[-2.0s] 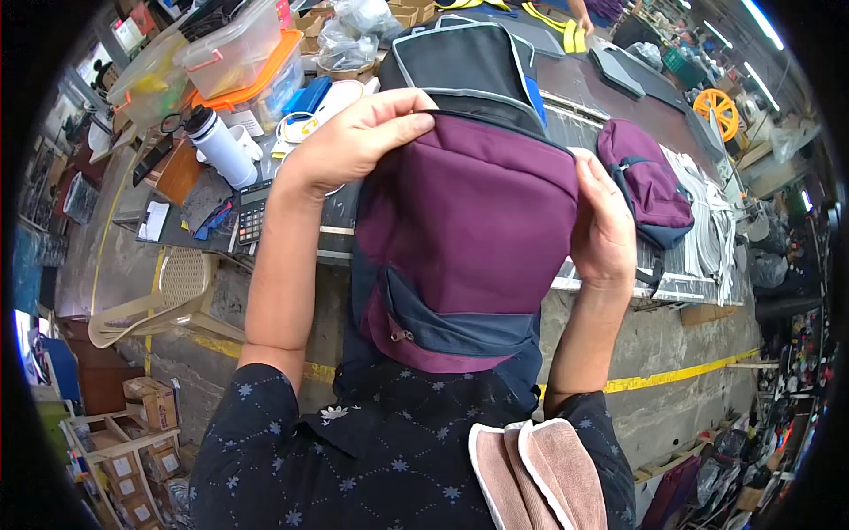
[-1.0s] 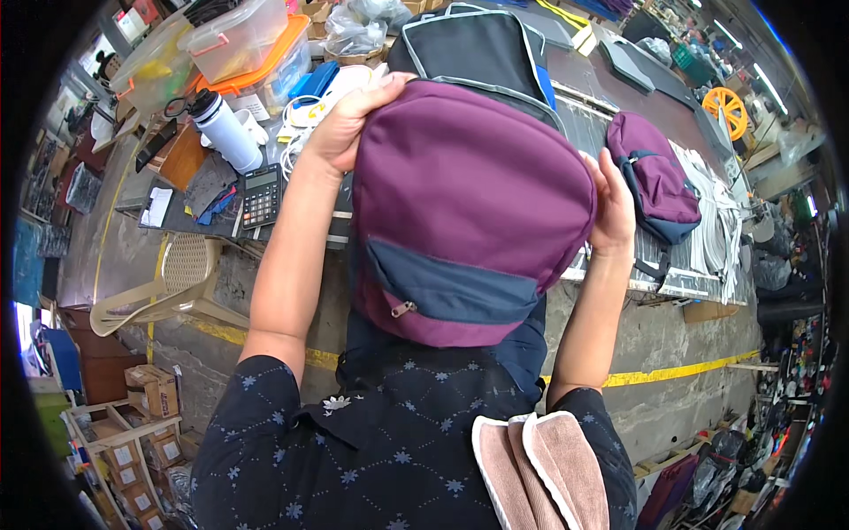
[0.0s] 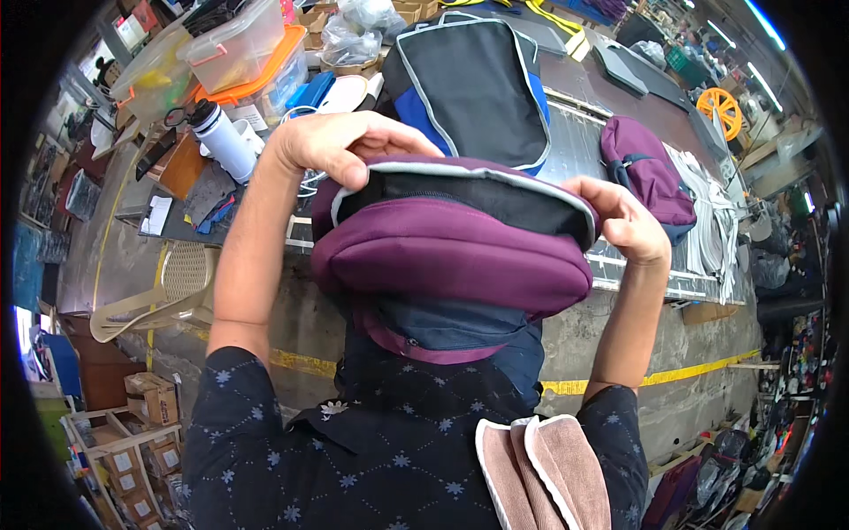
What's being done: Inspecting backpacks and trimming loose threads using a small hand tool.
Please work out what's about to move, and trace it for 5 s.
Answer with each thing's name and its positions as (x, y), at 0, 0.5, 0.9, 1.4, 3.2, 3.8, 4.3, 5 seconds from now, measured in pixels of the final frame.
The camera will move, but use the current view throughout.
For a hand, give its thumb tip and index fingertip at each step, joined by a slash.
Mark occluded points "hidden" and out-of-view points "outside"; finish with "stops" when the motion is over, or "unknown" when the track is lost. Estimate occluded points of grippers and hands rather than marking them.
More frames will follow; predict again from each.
large purple and navy backpack: (451, 258) (455, 251) (462, 247) (456, 221) (457, 215) (467, 202) (504, 136) (461, 135)
left hand: (355, 183)/(440, 158) (410, 212)/(401, 157) (391, 186)/(375, 158) (382, 126)/(361, 132) (423, 299)/(411, 281) (443, 286)/(427, 248) (440, 168)/(427, 115) (519, 213)/(533, 194)
right hand: (611, 232)/(548, 194) (548, 221)/(572, 204) (563, 199)/(580, 200) (544, 183)/(561, 176) (507, 299)/(517, 298) (544, 272)/(551, 278) (639, 231)/(639, 211) (520, 211)/(528, 205)

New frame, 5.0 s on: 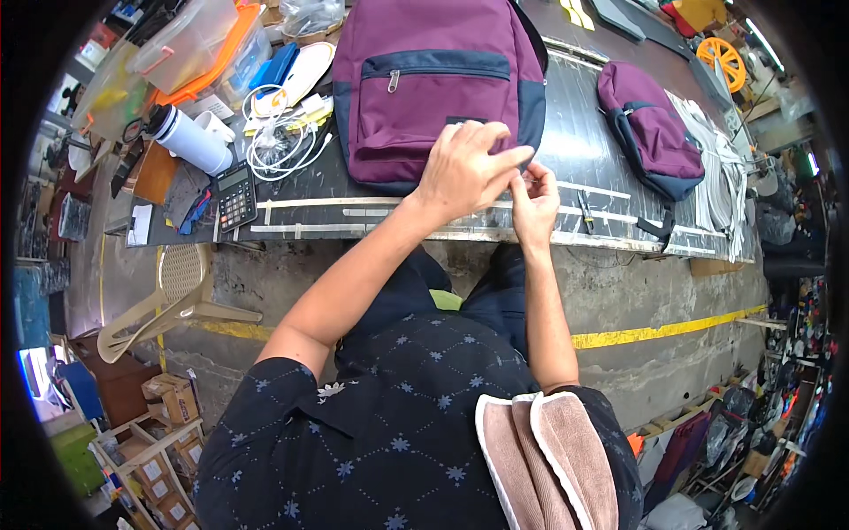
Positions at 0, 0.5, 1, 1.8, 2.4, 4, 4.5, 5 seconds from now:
large purple and navy backpack: (438, 90) (434, 104) (434, 102) (431, 111) (432, 112) (433, 114) stops
small thread snips: (585, 211) (585, 211) (563, 207) (522, 202) (491, 209) (489, 212) (522, 211) (498, 231)
left hand: (509, 172)/(524, 150) (473, 190)/(477, 171) (480, 190)/(483, 183) (458, 187)/(453, 185) (458, 189)/(453, 186) (464, 202)/(459, 201) (457, 226)/(438, 223) (462, 242)/(460, 238)
right hand: (512, 168)/(521, 160) (492, 194)/(514, 181) (564, 202)/(583, 193) (522, 205)/(530, 195) (481, 209)/(494, 204) (483, 215)/(493, 207) (514, 215)/(527, 205) (488, 236)/(504, 223)

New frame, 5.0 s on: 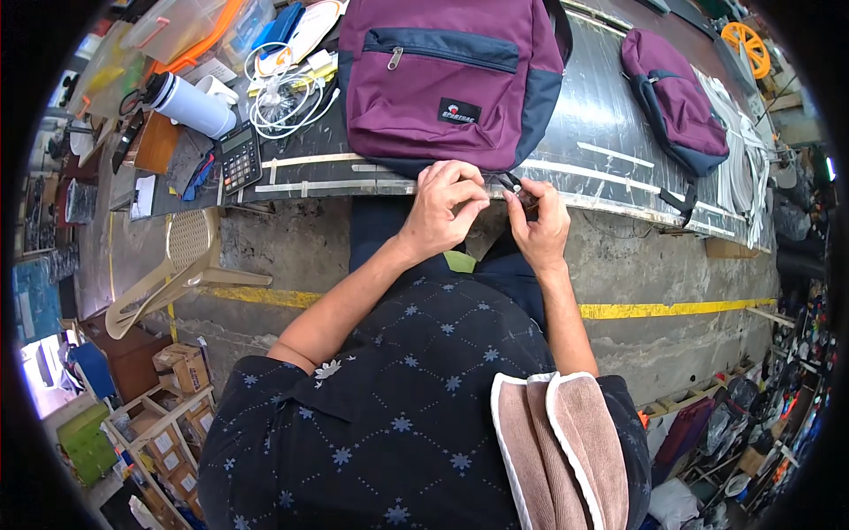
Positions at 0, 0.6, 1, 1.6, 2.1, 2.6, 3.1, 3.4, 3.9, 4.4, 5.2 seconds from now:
large purple and navy backpack: (448, 73) (430, 103) (435, 100) (450, 101) (449, 111) (452, 108) (473, 115) (481, 116) (471, 117) (460, 123) (465, 147)
small thread snips: (517, 191) (508, 188) (537, 169) (524, 199) (528, 196) (519, 227) (564, 196) (585, 182) (612, 162) (582, 168) hidden
left hand: (479, 201)/(477, 196) (404, 206)/(402, 219) (438, 169)/(426, 151) (453, 145)/(457, 155) (456, 154)/(456, 166) (390, 160)/(379, 138) (343, 79)/(339, 61) (321, 119)/(316, 105) (362, 157)/(358, 144) (403, 163)/(405, 122) (473, 188)/(485, 178)
right hand: (506, 196)/(523, 183) (464, 198)/(507, 143) (496, 176)/(531, 133) (504, 193)/(523, 182) (520, 196)/(536, 185) (497, 222)/(510, 208) (531, 217)/(535, 215) (535, 227)/(537, 224) (595, 150)/(587, 150) (560, 159)/(553, 156) (577, 184)/(554, 169)

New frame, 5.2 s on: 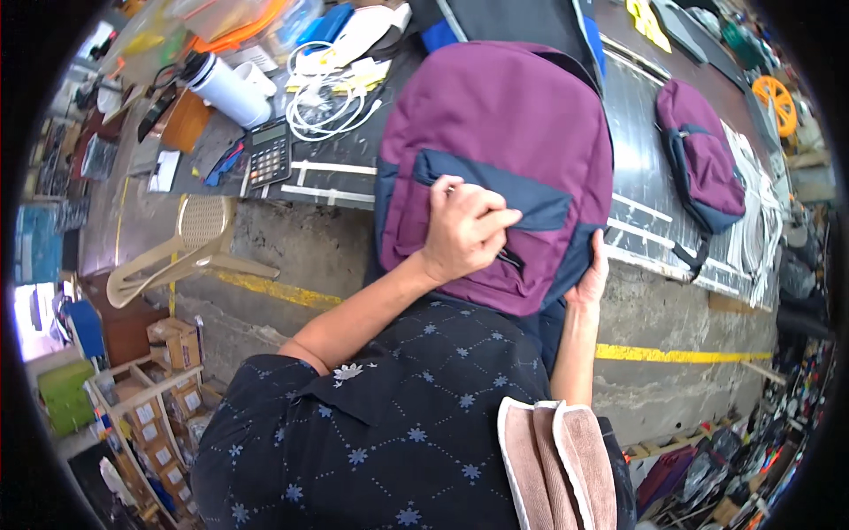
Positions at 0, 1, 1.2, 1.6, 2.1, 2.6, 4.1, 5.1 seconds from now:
large purple and navy backpack: (494, 179) (569, 155) (569, 155) (566, 158) (544, 150) (556, 154) stops
small thread snips: hidden (478, 260) hidden hidden hidden hidden (554, 258) hidden
left hand: (498, 224)/(512, 216) (419, 182)/(420, 157) (411, 184)/(413, 163) (493, 214)/(469, 167) (500, 202)/(546, 184) (531, 115)/(530, 108) (529, 229)/(526, 214) (499, 227)/(492, 224)
right hand: (596, 230)/(576, 212) (472, 284)/(488, 226) (576, 276)/(582, 239) (657, 214)/(647, 225) (636, 223)/(630, 228) (622, 268)/(618, 294) (555, 241)/(557, 240) (587, 258)/(597, 240)

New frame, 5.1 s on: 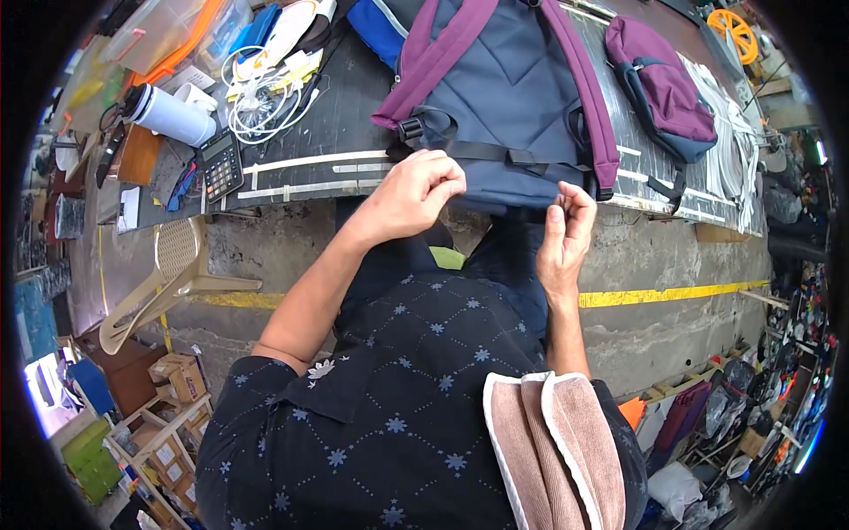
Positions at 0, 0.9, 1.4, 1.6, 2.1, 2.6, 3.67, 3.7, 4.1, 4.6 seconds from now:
small thread snips: hidden hidden (554, 227) (549, 233) (546, 225) (560, 225) (592, 214) (593, 214) (603, 210) (551, 219)
left hand: (456, 187)/(449, 186) (125, 179)/(153, 224) (515, 179)/(526, 174) (494, 150)/(515, 135) (497, 157)/(515, 150) (528, 197)/(532, 188) (467, 79)/(466, 124) (458, 74)/(451, 126) (515, 198)/(511, 190) (522, 157)/(531, 163)
right hand: (556, 203)/(563, 183) (571, 202)/(577, 193) (527, 210)/(533, 235) (524, 221)/(531, 241) (521, 210)/(524, 225) (534, 208)/(542, 218) (545, 221)/(543, 234) (549, 221)/(547, 238) (592, 197)/(606, 193) (523, 208)/(534, 193)

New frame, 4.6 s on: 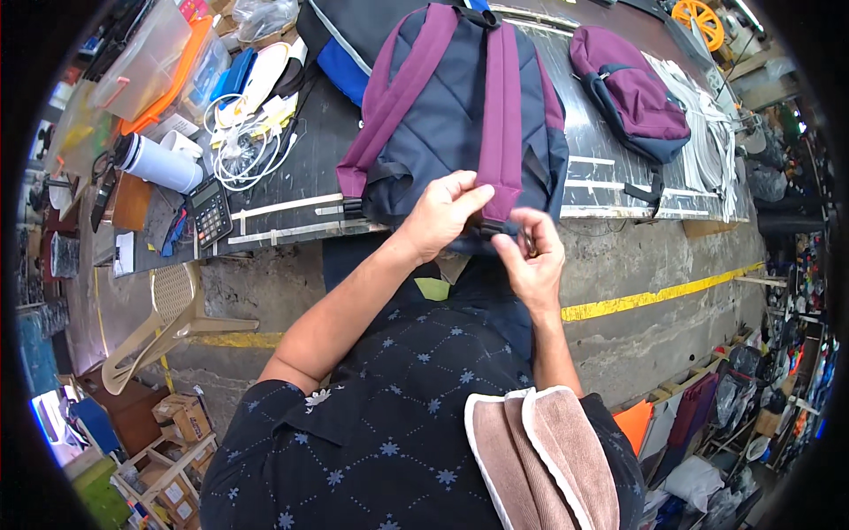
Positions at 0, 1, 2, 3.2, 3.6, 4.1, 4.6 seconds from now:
large purple and navy backpack: (462, 130) (459, 132) (459, 126) (457, 129) (457, 131) (459, 135) (440, 168)
small thread snips: (527, 242) (531, 199) (504, 189) (508, 196) (516, 200) (543, 203) (569, 162)
left hand: (492, 186)/(502, 190) (468, 173)/(459, 149) (449, 161)/(458, 177) (466, 172)/(476, 182) (469, 173)/(477, 183) (439, 180)/(429, 155) (399, 250)/(398, 234)
right hand: (498, 235)/(508, 219) (514, 195)/(518, 188) (483, 183)/(494, 174) (486, 186)/(500, 179) (495, 189)/(507, 183) (520, 191)/(537, 181) (559, 145)/(546, 146)

